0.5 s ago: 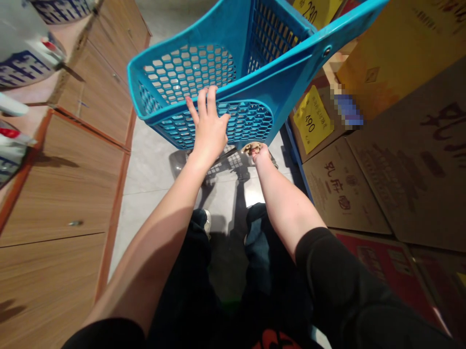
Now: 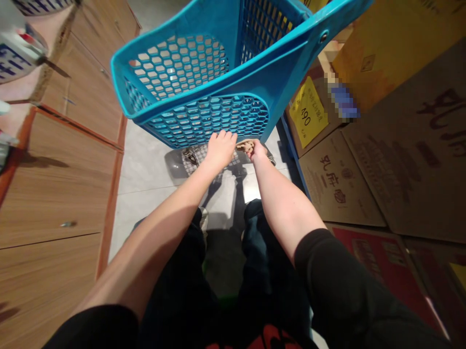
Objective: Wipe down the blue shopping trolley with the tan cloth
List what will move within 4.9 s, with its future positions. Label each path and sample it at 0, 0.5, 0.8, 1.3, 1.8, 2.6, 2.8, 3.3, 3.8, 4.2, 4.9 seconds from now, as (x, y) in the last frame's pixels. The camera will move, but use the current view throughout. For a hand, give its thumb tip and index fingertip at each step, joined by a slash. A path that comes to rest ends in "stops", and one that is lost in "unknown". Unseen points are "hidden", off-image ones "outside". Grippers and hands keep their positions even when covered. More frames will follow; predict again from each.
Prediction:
tan cloth: (245, 147) (235, 143) (237, 142) (233, 147) (236, 143) (240, 146) (249, 144) (250, 140) (249, 140) (251, 135) (256, 115)
left hand: (232, 146)/(236, 135) (227, 146)/(229, 130) (225, 143)/(230, 129) (228, 142)/(230, 131) (227, 143)/(231, 131) (228, 143)/(232, 133) (228, 144)/(232, 133) (229, 144)/(233, 134) (231, 144)/(234, 133) (232, 143)/(235, 132) (230, 152)/(235, 145)
right hand: (250, 141)/(249, 141) (239, 136)/(239, 136) (242, 134)/(243, 134) (236, 136)/(237, 137) (242, 136)/(242, 137) (245, 135)/(249, 138) (257, 137)/(256, 138) (258, 133)/(258, 135) (252, 132)/(256, 134) (256, 128)/(258, 130) (262, 101)/(264, 109)

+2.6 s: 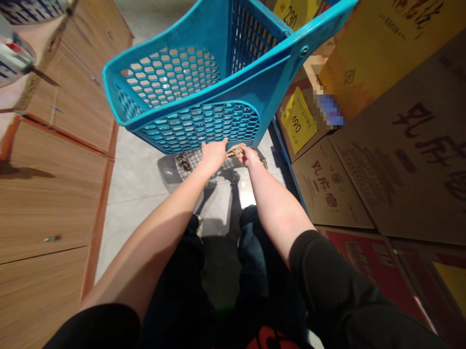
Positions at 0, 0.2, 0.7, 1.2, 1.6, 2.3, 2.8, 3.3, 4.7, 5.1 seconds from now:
blue shopping trolley: (217, 81) (219, 82) (217, 82) (215, 81) (214, 79) (216, 82) (210, 77) stops
tan cloth: (235, 152) (244, 150) (244, 147) (243, 147) (245, 142) (250, 124) (240, 106) (236, 127) (231, 129) (230, 131)
left hand: (223, 151)/(227, 140) (223, 151)/(227, 141) (224, 152)/(227, 141) (226, 151)/(228, 141) (227, 151)/(229, 140) (225, 159)/(230, 153) (188, 128)/(195, 131) (185, 139)/(183, 102) (190, 128)/(187, 99) (202, 140)/(206, 112)
right hand: (240, 142)/(244, 145) (251, 144)/(251, 145) (252, 140)/(253, 142) (246, 139)/(250, 141) (250, 135)/(252, 137) (255, 110)/(257, 118) (234, 117)/(232, 115) (240, 124)/(236, 123) (237, 124)/(234, 124) (234, 125)/(231, 125)

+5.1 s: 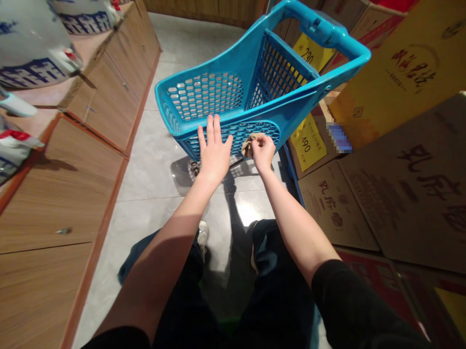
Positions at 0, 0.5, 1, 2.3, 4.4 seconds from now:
tan cloth: (250, 145) (243, 154) (241, 155) (243, 155) hidden
left hand: (228, 152)/(236, 129) (232, 150)/(235, 132) (233, 149)/(235, 132) (235, 149)/(237, 131) (205, 143)/(213, 124)
right hand: (254, 141)/(252, 141) (246, 151)/(245, 152) (242, 145)/(244, 150) (244, 151)/(245, 150) unknown

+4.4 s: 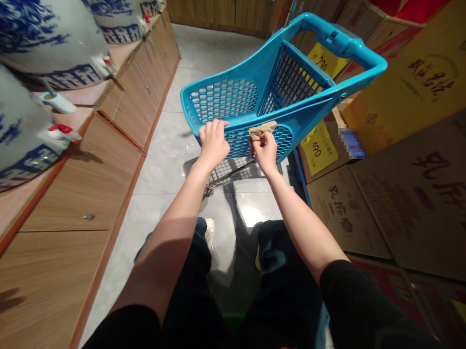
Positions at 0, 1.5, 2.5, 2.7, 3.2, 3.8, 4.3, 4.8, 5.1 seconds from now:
blue shopping trolley: (261, 106) (261, 134) stops
tan cloth: hidden (242, 174) (252, 169) (243, 179) (235, 189) (234, 189) (231, 187) (233, 188) (237, 183)
left hand: (221, 141)/(229, 125) (207, 175)/(222, 153) (211, 175)/(227, 151) (210, 176)/(227, 154) (210, 178)/(227, 155) stops

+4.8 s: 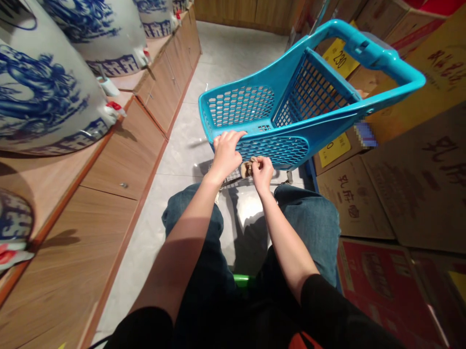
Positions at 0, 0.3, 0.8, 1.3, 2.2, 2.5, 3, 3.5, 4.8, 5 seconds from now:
tan cloth: (248, 168) (252, 164) (258, 158) (249, 166) (250, 168) (252, 167) (254, 164) (252, 166) stops

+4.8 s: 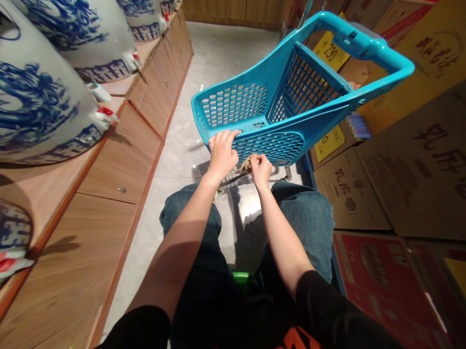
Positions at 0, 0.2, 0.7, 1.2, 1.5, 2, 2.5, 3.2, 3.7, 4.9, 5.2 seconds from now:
tan cloth: (248, 164) (249, 165) (252, 161) (250, 164) (254, 152) (249, 154) (247, 154) (248, 162) (249, 156) (238, 172) (238, 160)
left hand: (232, 152)/(244, 133) (232, 153)/(243, 134) (233, 149)/(243, 133) (232, 149)/(243, 131) (232, 149)/(243, 133) (231, 150)/(243, 134) (231, 150)/(244, 134) (231, 151)/(245, 134) (232, 143)/(245, 133) (231, 148)/(246, 131) (222, 147)/(236, 128)
right hand: (253, 155)/(253, 161) (254, 155)/(255, 160) (255, 154)/(255, 159) (253, 162)/(253, 163) (256, 155)/(253, 155) (252, 155)/(250, 155) (252, 153)/(251, 154) (250, 161)/(251, 164) (249, 160)/(252, 162) (239, 170)/(242, 172) (237, 159)/(241, 160)

